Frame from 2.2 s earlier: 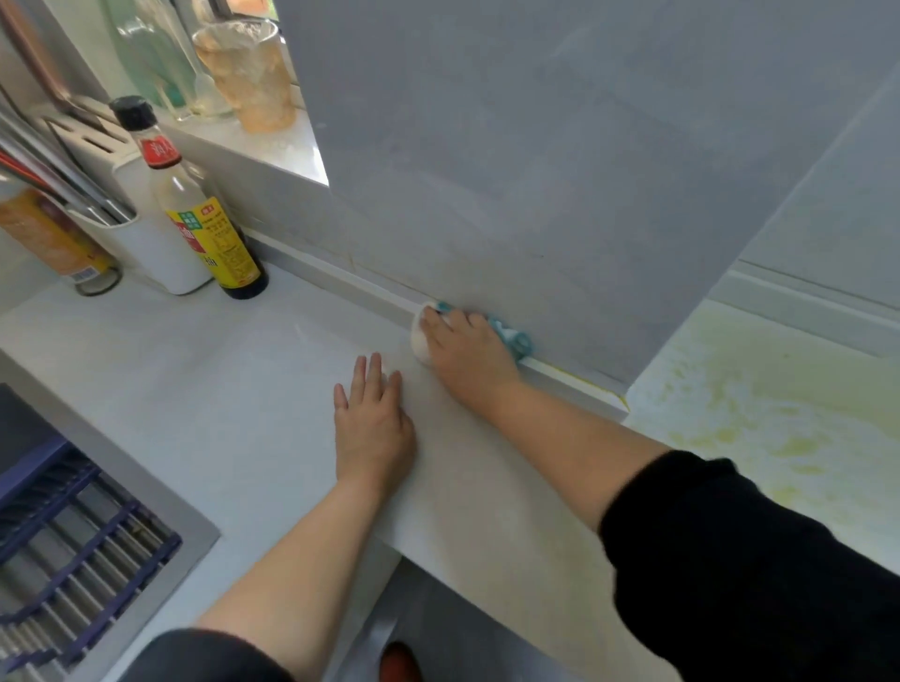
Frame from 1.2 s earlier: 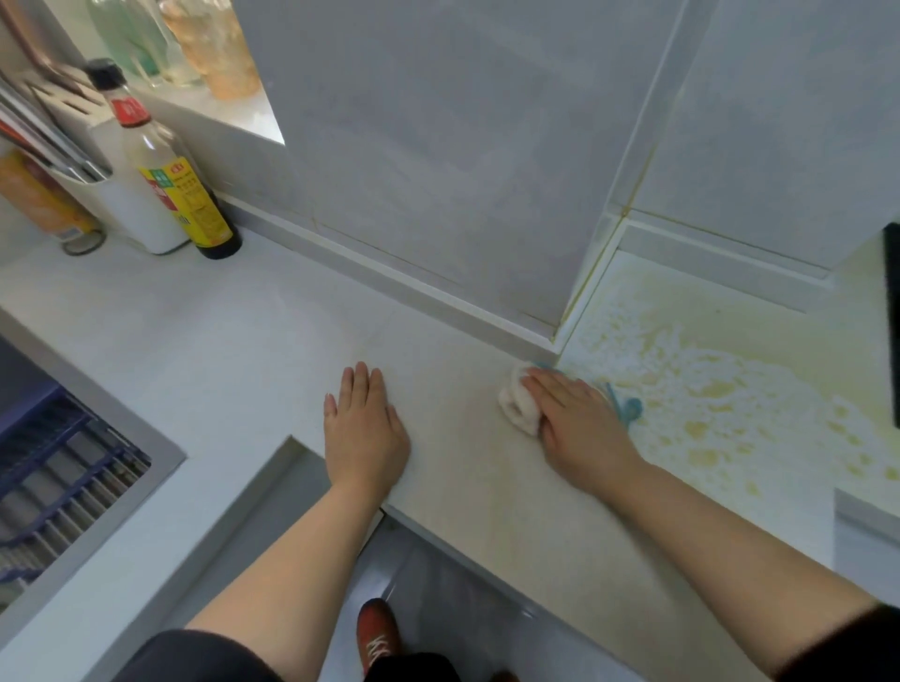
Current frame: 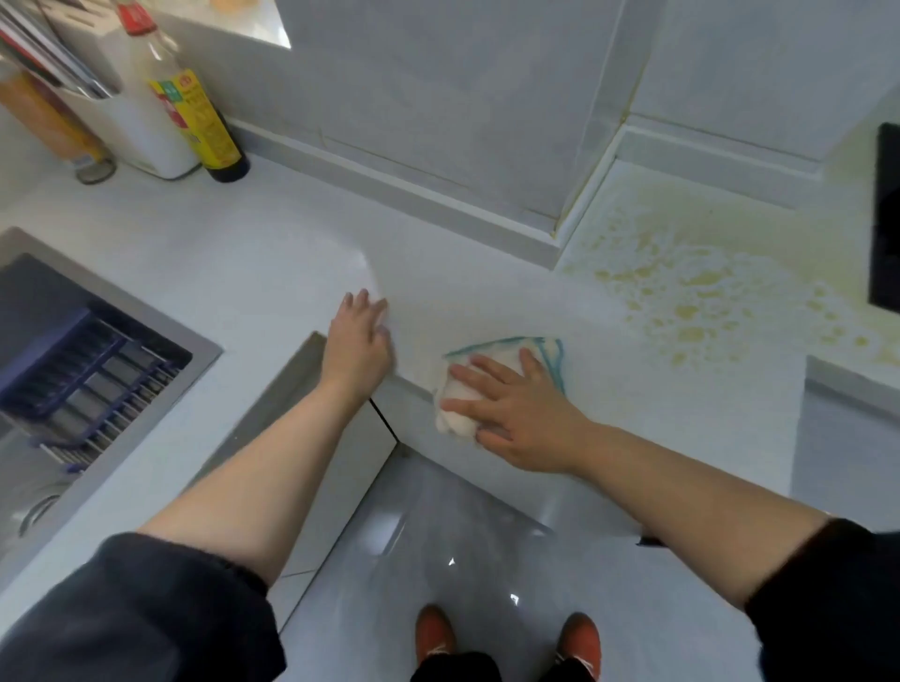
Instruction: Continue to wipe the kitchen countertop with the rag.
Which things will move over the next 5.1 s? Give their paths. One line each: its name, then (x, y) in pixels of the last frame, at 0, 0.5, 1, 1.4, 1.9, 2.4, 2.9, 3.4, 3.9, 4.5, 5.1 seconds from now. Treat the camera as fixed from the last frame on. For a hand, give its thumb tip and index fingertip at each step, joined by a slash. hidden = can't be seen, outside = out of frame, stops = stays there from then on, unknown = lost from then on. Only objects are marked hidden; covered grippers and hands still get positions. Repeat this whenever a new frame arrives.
white rag with teal trim: (499, 382) (558, 343) (590, 322) (582, 340) (577, 323) (593, 358) (697, 393) (732, 398) (629, 403) (648, 179) (628, 211)
left hand: (379, 325)/(382, 304) (464, 351)/(448, 318) (504, 357)/(482, 319) (504, 355)/(481, 317) (502, 355)/(481, 317) (497, 357)/(479, 321) (527, 361)/(509, 325) (555, 367)/(547, 327) (526, 329)/(507, 302) (530, 288)/(493, 256) (530, 285)/(496, 252)
right hand: (477, 434)/(446, 411) (534, 373)/(504, 348) (568, 351)/(536, 325) (579, 361)/(534, 345) (562, 347)/(532, 314) (579, 394)/(548, 360) (665, 419)/(635, 380) (701, 425)/(668, 381) (627, 443)/(584, 419) (653, 182)/(642, 161) (624, 215)/(603, 190)

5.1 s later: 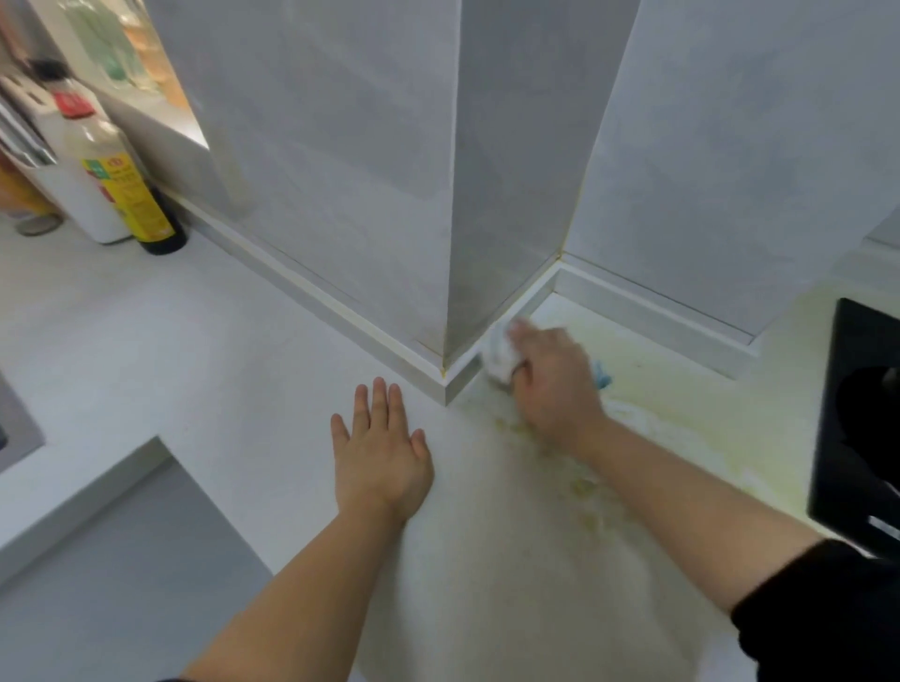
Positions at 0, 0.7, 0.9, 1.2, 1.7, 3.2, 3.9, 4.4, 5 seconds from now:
white rag with teal trim: (532, 359) (552, 387) (566, 354) (512, 451) (565, 514) (593, 323) (625, 339) (687, 367) (753, 411)
left hand: (414, 422)/(387, 377) (415, 420)/(392, 375) (413, 420)/(392, 375) (412, 420)/(394, 376) (412, 427)/(393, 381) (566, 416)/(541, 369) (558, 413)/(540, 367) stops
right hand: (524, 363)/(510, 330) (529, 402)/(518, 358) (523, 359)/(531, 326) (500, 490)/(459, 453) (544, 561)/(511, 517) (567, 339)/(552, 306) (599, 351)/(589, 316) (665, 380)/(645, 347) (710, 411)/(721, 374)

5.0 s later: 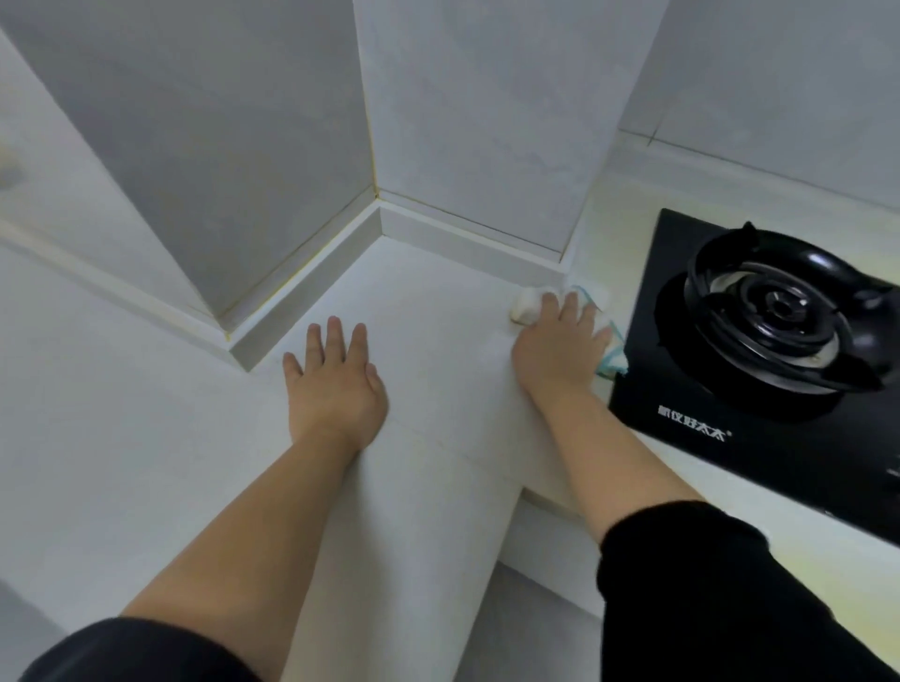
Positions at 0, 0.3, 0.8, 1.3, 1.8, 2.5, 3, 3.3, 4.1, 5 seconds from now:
white rag with teal trim: (570, 326) (543, 405) (622, 456) (592, 364) (610, 494) (786, 541) (804, 541) outside (538, 380) (599, 265)
left hand: (367, 361)/(355, 319) (390, 377)/(387, 345) (455, 427)/(454, 377) (453, 426)/(454, 377) (455, 442)/(455, 403) (573, 499)/(548, 430) (631, 488)/(606, 431) (634, 493)/(609, 432) (416, 449)/(392, 398) (498, 278)/(452, 262)
right hand: (531, 332)/(542, 296) (518, 434)/(492, 388) (599, 485)/(575, 436) (584, 378)/(598, 366) (595, 520)/(572, 470) (763, 560)/(727, 493) (779, 554)/(743, 488) (899, 609)/(864, 534) (532, 387)/(515, 341) (587, 270)/(591, 235)

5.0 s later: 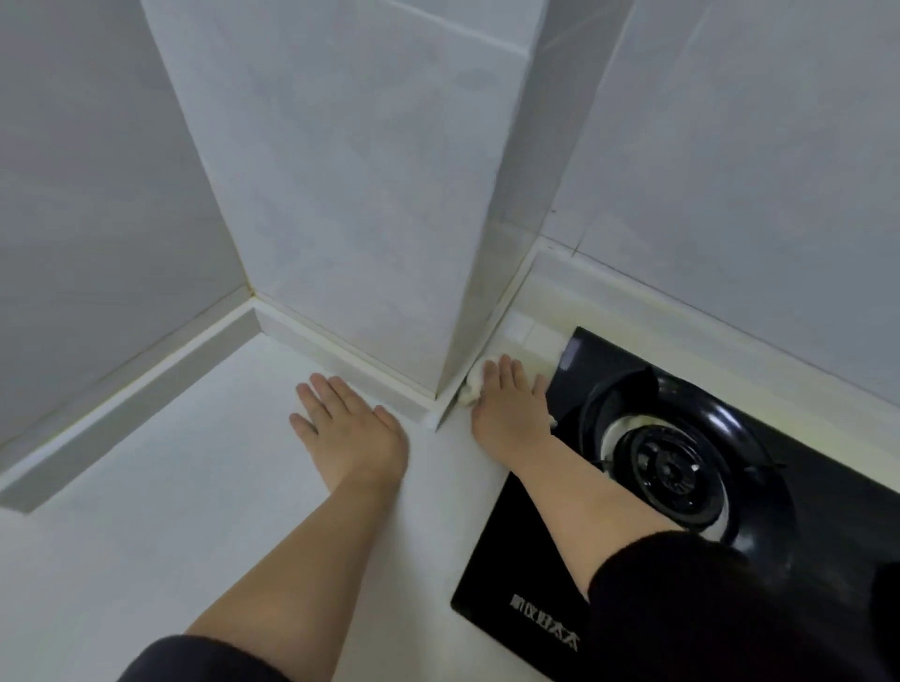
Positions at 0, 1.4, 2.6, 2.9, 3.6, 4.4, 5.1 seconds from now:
white rag with teal trim: (495, 391) (528, 321) (570, 310) (530, 385) (530, 418) (469, 509) (450, 482)
left hand: (373, 404)/(328, 377) (426, 463)/(384, 415) (455, 498)/(480, 447) (453, 496)/(479, 447) (421, 500)/(430, 456) (345, 503)/(355, 465) (373, 498)/(370, 456)
right hand: (480, 397)/(493, 355) (535, 336)/(526, 298) (581, 320)/(573, 300) (534, 369)/(505, 370) (526, 436)/(501, 438) (478, 493)/(462, 478) (435, 527)/(465, 471)

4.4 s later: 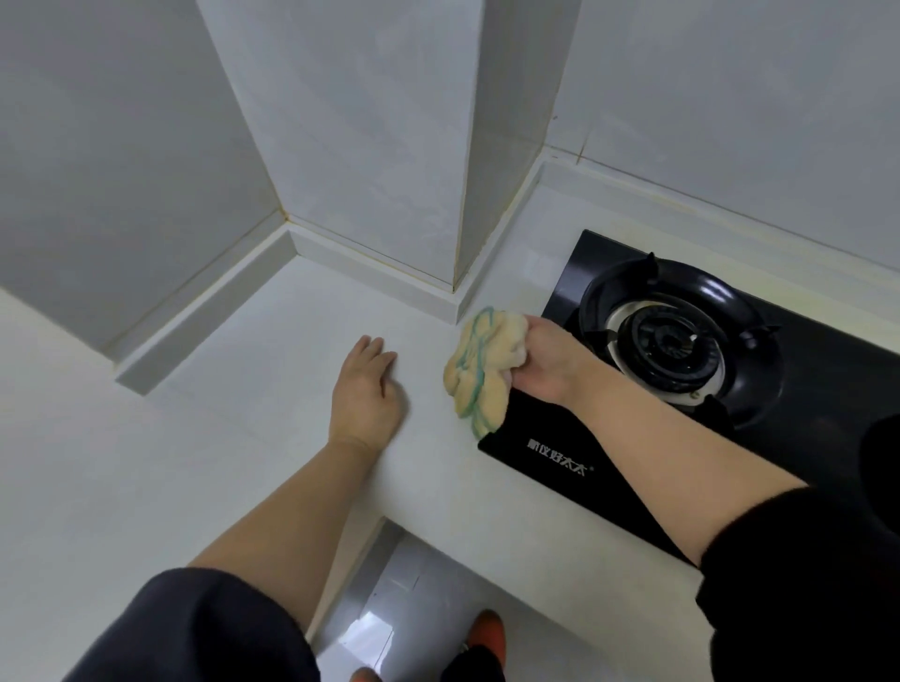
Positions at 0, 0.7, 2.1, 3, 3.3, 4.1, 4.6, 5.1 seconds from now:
white rag with teal trim: (485, 368) (471, 365) (442, 458) (665, 584) (726, 660) outside outside outside
left hand: (383, 377)/(389, 355) (406, 372)/(401, 348) (378, 414)/(391, 385) (577, 551)/(547, 488) (597, 561)/(567, 503) outside/(797, 619) outside outside
right hand: (492, 356)/(477, 343) (460, 400)/(484, 356) (438, 503)/(437, 463) (669, 621)/(631, 571) outside/(700, 661) outside outside outside

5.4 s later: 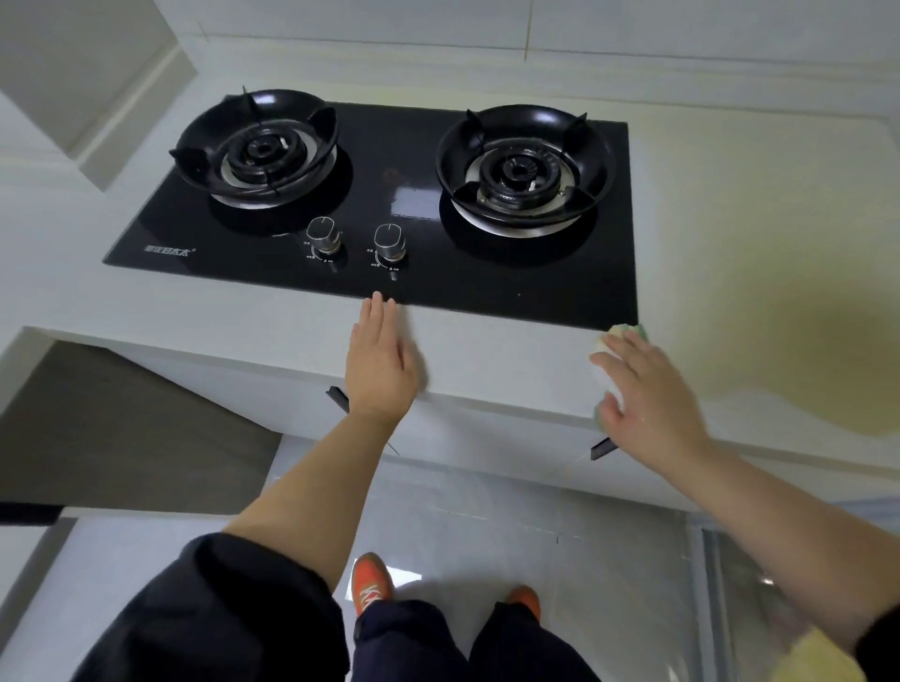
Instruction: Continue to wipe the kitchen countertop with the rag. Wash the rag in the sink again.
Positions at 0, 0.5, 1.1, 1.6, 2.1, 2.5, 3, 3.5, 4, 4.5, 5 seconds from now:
white rag with teal trim: (626, 363) (607, 355) (473, 343) outside outside outside outside outside outside outside outside
left hand: (397, 338)/(385, 300) (472, 348)/(466, 312) (381, 338)/(391, 295) outside outside outside outside outside outside outside outside
right hand: (611, 397)/(603, 367) (592, 380)/(582, 368) (461, 321)/(441, 314) outside outside outside outside outside outside outside outside

